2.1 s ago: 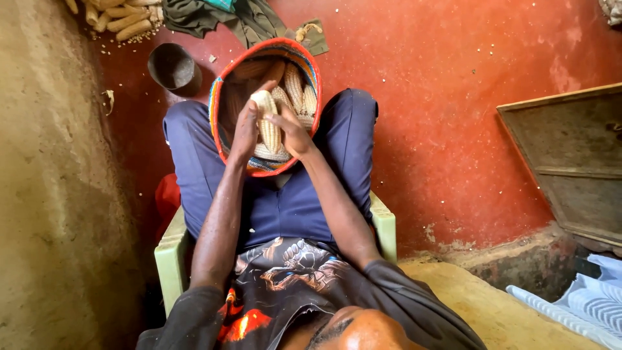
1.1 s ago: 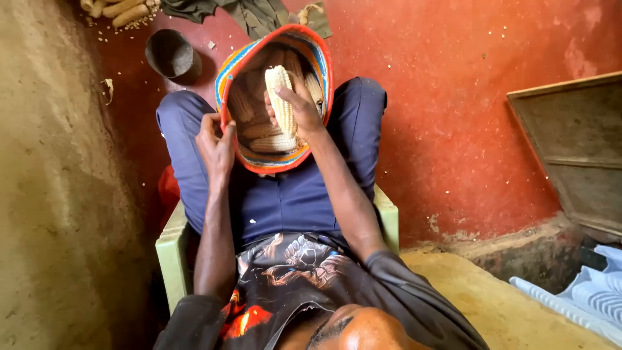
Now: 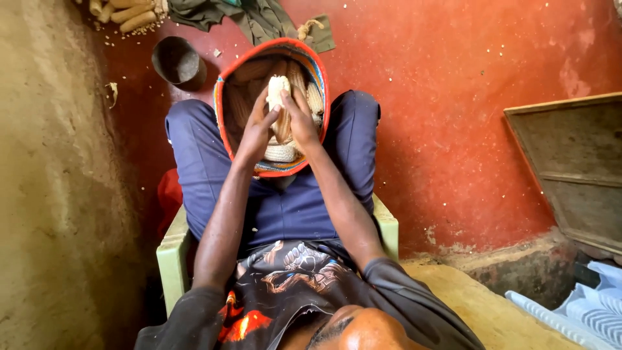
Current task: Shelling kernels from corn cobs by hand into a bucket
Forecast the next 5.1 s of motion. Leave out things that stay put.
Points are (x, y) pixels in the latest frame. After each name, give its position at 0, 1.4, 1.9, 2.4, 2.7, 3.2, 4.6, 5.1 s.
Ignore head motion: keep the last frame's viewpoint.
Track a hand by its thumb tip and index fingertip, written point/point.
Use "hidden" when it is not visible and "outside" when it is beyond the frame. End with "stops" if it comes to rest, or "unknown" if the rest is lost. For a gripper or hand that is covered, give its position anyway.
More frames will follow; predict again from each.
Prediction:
white corn cob: (279, 103) (264, 116) (263, 120) (266, 117) (259, 112) (271, 105) (268, 105) (268, 112)
left hand: (277, 103)/(268, 86) (276, 108)/(271, 102) (278, 114)/(271, 106) (275, 109)/(270, 100) (263, 99)/(259, 92) (264, 92)/(270, 79) (265, 99)/(260, 86) (272, 107)/(268, 92)
right hand: (284, 89)/(280, 79) (273, 94)/(267, 89) (274, 90)/(264, 88) (277, 92)/(269, 87) (274, 94)/(269, 91) (280, 97)/(270, 86) (285, 100)/(273, 94) (283, 94)/(276, 84)

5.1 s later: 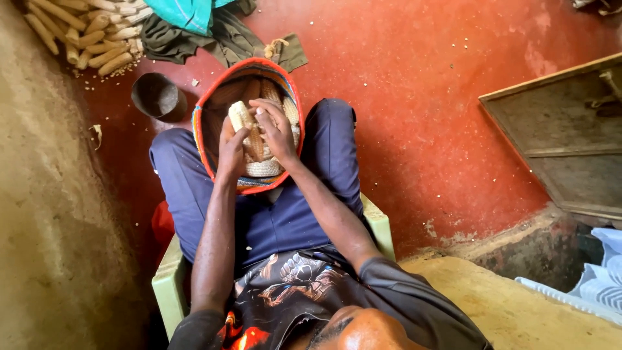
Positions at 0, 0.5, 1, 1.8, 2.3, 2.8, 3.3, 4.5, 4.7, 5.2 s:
white corn cob: (246, 128) (253, 130) (234, 128) (232, 130) (225, 131) (230, 134) (244, 122) (248, 121) stops
left hand: (250, 124)/(244, 110) (255, 127)/(247, 108) (235, 121)/(227, 108) (230, 124)/(232, 110) (226, 116)/(221, 108) (207, 115)/(226, 103) (232, 132)/(221, 108) (230, 133)/(221, 113) (227, 131)/(218, 111) (223, 121)/(213, 111)
right hand: (258, 110)/(249, 101) (261, 113)/(257, 106) (243, 110)/(240, 105) (243, 109)/(236, 108) (238, 114)/(234, 109) (218, 139)/(216, 117) (239, 119)/(238, 107) (239, 119)/(243, 104) (235, 126)/(239, 112) (239, 119)/(241, 106)

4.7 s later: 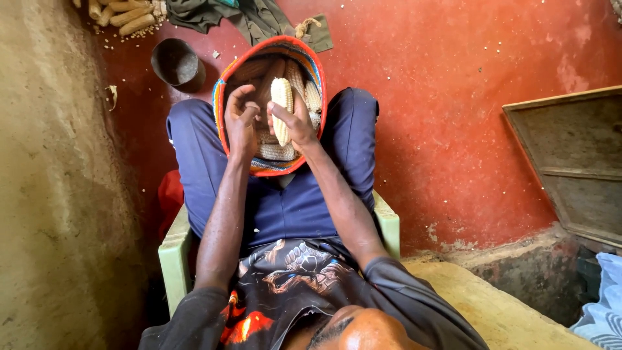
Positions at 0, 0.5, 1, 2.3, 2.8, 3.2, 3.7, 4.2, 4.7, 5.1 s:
white corn cob: (282, 110) (279, 107) (280, 106) (279, 113) (272, 103) (262, 107) (266, 106) (264, 109) (260, 111) (258, 111)
left hand: (257, 112)/(250, 89) (255, 101)/(245, 89) (250, 98)/(251, 107) (262, 99)/(266, 92) (266, 99)/(274, 91) (263, 105)/(268, 94) (266, 105)/(269, 93) (264, 105)/(268, 88) (273, 110)/(269, 91) (255, 96)/(256, 89)
right hand: (268, 107)/(273, 93) (272, 100)/(274, 87) (270, 104)/(275, 88) (264, 114)/(270, 96) (264, 87)/(269, 76) (280, 85)/(268, 83) (279, 89)/(270, 87) stops

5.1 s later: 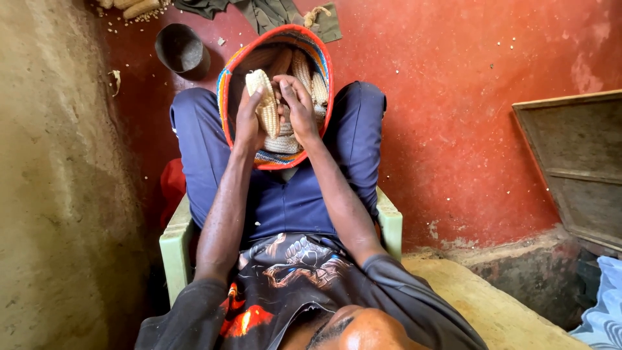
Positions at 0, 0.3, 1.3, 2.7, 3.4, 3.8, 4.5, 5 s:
white corn cob: (263, 102) (260, 101) (289, 100) (286, 88) (276, 93) (282, 90) stops
left hand: (260, 87)/(262, 79) (254, 82)/(261, 64) (256, 85)/(272, 75) (282, 98)/(274, 74) (271, 102)/(277, 89) (277, 98)/(271, 89) (283, 103)/(275, 101) (282, 102)/(274, 106)
right hand: (281, 81)/(274, 78) (264, 94)/(257, 79) (277, 92)/(280, 84) (287, 81)/(295, 63) (272, 86)/(272, 71) (282, 82)/(285, 68) (278, 85)/(288, 70) (276, 86)/(284, 73)

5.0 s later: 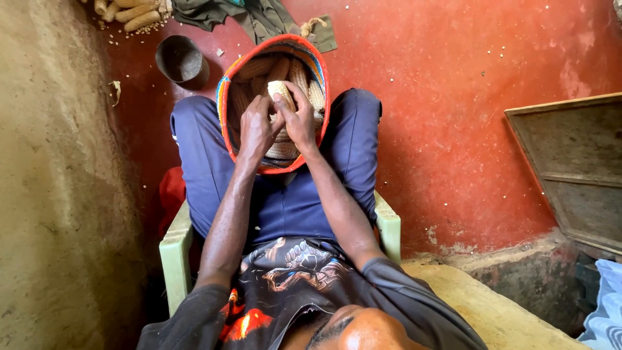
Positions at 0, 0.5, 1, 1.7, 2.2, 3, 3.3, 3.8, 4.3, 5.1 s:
white corn cob: (281, 100) (286, 97) (286, 96) (282, 106) (274, 108) (263, 110) (268, 108) (257, 106) (262, 102) (261, 95)
left hand: (281, 108)/(273, 113) (274, 105)/(280, 112) (282, 105)/(278, 92) (274, 105)/(281, 95) (279, 110)/(281, 98) (276, 107)/(273, 101) (277, 107)/(276, 96) (265, 95)/(261, 87) (255, 94)/(267, 79) (260, 93)/(257, 78)
right hand: (275, 93)/(282, 80) (282, 92)/(292, 75) (294, 87)/(296, 70) (293, 81)/(284, 73) (290, 84)/(283, 80) (283, 89)/(274, 83) (283, 90)/(277, 83) (277, 91)/(272, 85) (263, 104)/(266, 81) (274, 94)/(268, 82)

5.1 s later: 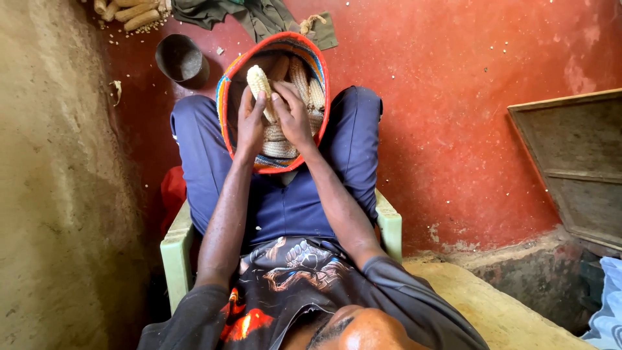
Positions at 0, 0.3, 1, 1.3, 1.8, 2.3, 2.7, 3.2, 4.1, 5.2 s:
white corn cob: (261, 93) (264, 99) (265, 103) (264, 104) (266, 106) (263, 108) (268, 107) (256, 106) (271, 101) (278, 97)
left hand: (260, 91)/(258, 77) (272, 104)/(264, 85) (273, 105)/(267, 89) (281, 108)/(271, 95) (273, 112)/(267, 87) (275, 107)/(268, 95) (277, 110)/(269, 90) (263, 94)/(257, 88) (256, 89)/(262, 76) (259, 93)/(266, 82)
right hand: (274, 92)/(269, 80) (279, 91)/(274, 87) (283, 87)/(279, 83) (282, 88)/(278, 84) (281, 89)/(278, 85) (281, 90)/(277, 87) (283, 88)/(281, 86) (280, 91)/(275, 87) (268, 103)/(266, 83) (267, 107)/(274, 79)

